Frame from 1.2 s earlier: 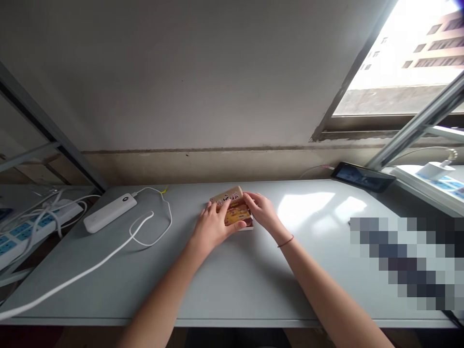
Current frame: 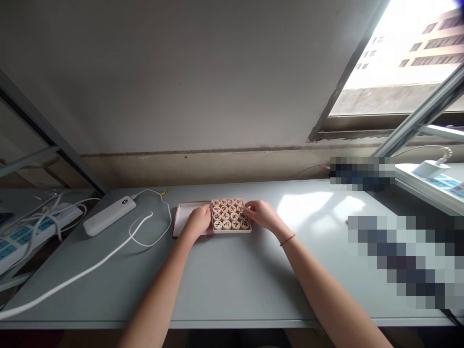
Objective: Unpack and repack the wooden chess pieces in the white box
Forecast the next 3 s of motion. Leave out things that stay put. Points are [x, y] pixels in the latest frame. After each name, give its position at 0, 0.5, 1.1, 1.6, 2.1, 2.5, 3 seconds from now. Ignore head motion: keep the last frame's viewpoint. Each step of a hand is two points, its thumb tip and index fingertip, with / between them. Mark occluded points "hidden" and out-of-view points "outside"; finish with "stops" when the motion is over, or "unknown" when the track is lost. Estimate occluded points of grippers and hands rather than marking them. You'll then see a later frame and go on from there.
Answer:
round wooden chess piece: hidden hidden [227, 205] [248, 202] [248, 204] hidden hidden
round wooden chess piece: hidden hidden hidden hidden hidden [219, 202] [251, 200]
left hand: [209, 208]/[216, 211] [215, 206]/[215, 207] [230, 205]/[226, 204] [218, 207]/[214, 209] [216, 207]/[214, 210] [220, 202]/[222, 204] [213, 203]/[216, 200]
right hand: [246, 209]/[244, 215] [245, 212]/[247, 221] [229, 211]/[221, 207] [247, 203]/[247, 201] [247, 203]/[247, 203] [240, 202]/[237, 198] [250, 200]/[251, 199]

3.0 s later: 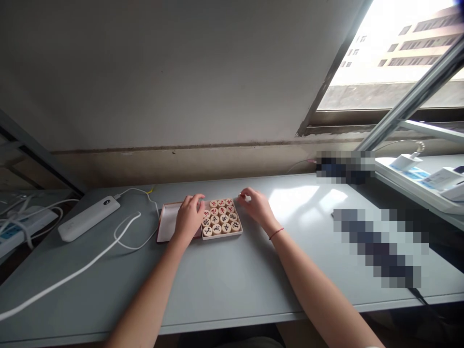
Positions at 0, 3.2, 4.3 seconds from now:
round wooden chess piece: [241, 197] [240, 184] [239, 183]
left hand: [202, 202]/[205, 198] [217, 242]/[222, 240] [214, 203]/[212, 209]
right hand: [240, 197]/[241, 196] [242, 187]/[238, 184] [232, 193]/[233, 194]

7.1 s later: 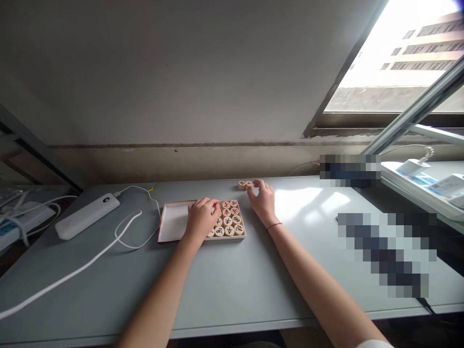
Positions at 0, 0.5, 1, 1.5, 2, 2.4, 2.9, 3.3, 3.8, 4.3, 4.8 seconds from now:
round wooden chess piece: hidden hidden [234, 200] [256, 192] [258, 191] [258, 191] [257, 188] [255, 188] [256, 187] [256, 187] hidden
round wooden chess piece: hidden hidden [225, 197] [215, 197] [229, 197] [257, 188] [257, 184] stops
round wooden chess piece: hidden hidden hidden hidden hidden hidden hidden hidden hidden [236, 196] [263, 185]
left hand: [215, 205]/[219, 206] [227, 205]/[222, 208] [228, 199]/[224, 200] [218, 200]/[214, 192] [229, 206]/[228, 197] [222, 204]/[225, 197] [219, 203]/[222, 200] [216, 203]/[221, 202] [232, 204]/[230, 209] [232, 200]/[230, 198] [228, 195]/[225, 187]
right hand: [249, 189]/[250, 185] [236, 197]/[236, 202] [230, 205]/[227, 199] [260, 191]/[258, 192] [231, 201]/[229, 197] [259, 191]/[255, 189] [259, 189]/[256, 187] [256, 187]/[257, 183] [239, 197]/[238, 203] [237, 204]/[231, 198] [262, 188]/[259, 188]

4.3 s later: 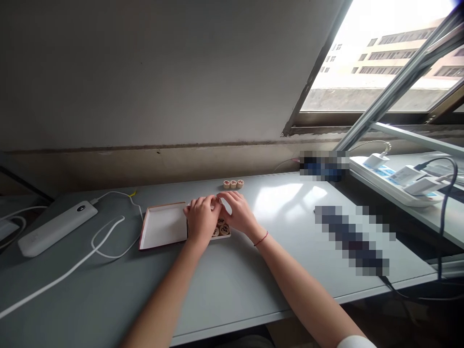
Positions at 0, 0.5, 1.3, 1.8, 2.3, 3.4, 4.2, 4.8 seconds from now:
round wooden chess piece: [220, 196] [246, 185] [246, 186] [246, 186] [246, 186] [246, 186] [246, 186] hidden
round wooden chess piece: hidden [213, 194] [216, 198] [247, 182] stops
round wooden chess piece: hidden hidden hidden hidden hidden hidden [204, 204] [229, 191]
left hand: [217, 201]/[215, 199] [212, 196]/[209, 188] [216, 203]/[217, 195] [214, 205]/[217, 195] [213, 204]/[217, 198] [197, 207]/[199, 205] [210, 206]/[209, 198] [196, 206]/[196, 197]
right hand: [222, 205]/[216, 199] [245, 187]/[243, 187] [214, 203]/[215, 202] [248, 185]/[248, 186] [247, 187]/[246, 182] [220, 201]/[219, 199] [217, 201]/[217, 198] [230, 196]/[227, 194]

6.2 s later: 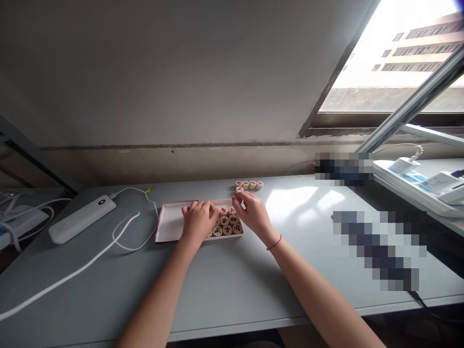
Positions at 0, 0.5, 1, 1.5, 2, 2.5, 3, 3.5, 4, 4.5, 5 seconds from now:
round wooden chess piece: hidden [224, 202] [247, 190] hidden hidden hidden hidden hidden hidden hidden hidden
round wooden chess piece: hidden [215, 203] [213, 198] [245, 192] [248, 190] stops
round wooden chess piece: hidden hidden hidden hidden hidden hidden [229, 201] [250, 187] [254, 190] hidden hidden
round wooden chess piece: hidden hidden hidden hidden hidden hidden [223, 203] [217, 197] [219, 199] [240, 193] [255, 190]
left hand: [215, 207]/[214, 213] [216, 198]/[217, 201] [218, 203]/[214, 193] [223, 209]/[222, 196] [218, 208]/[223, 204] [222, 208]/[220, 215] [224, 201]/[224, 201] [219, 198]/[216, 195] [222, 203]/[219, 195] [225, 207]/[224, 196] [220, 208]/[224, 201]
right hand: [234, 198]/[232, 204] [227, 206]/[222, 201] [246, 192]/[245, 193] [242, 194]/[242, 193] [249, 193]/[247, 189] [235, 198]/[234, 202] [230, 210]/[227, 201] [250, 190]/[247, 192] [254, 191]/[253, 191] [239, 195]/[237, 192] [258, 194]/[254, 191]

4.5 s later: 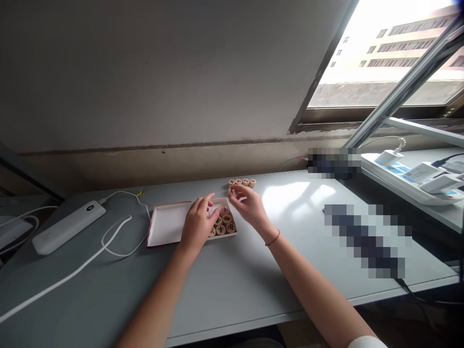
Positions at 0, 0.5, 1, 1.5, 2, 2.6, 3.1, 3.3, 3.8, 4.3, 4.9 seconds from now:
round wooden chess piece: [232, 192] [248, 188] stops
round wooden chess piece: hidden hidden hidden [231, 195] [248, 189] [255, 191] stops
round wooden chess piece: hidden hidden hidden [216, 206] [211, 196] [219, 201] [256, 190] stops
left hand: [217, 207]/[216, 196] [212, 208]/[216, 201] [223, 210]/[221, 215] [220, 205]/[217, 204] [212, 198]/[209, 193] [218, 206]/[221, 198] [200, 204]/[201, 203] [192, 208]/[195, 208] [194, 209]/[199, 211] [198, 214]/[198, 227] [201, 219]/[206, 226]
right hand: [231, 194]/[229, 191] [250, 192]/[247, 189] [229, 201]/[227, 204] [233, 203]/[225, 197] [247, 191]/[248, 190] [218, 205]/[218, 202] [257, 191]/[257, 190] [257, 193]/[255, 190] [236, 192]/[234, 196] [226, 201]/[231, 212] [210, 218]/[211, 227]

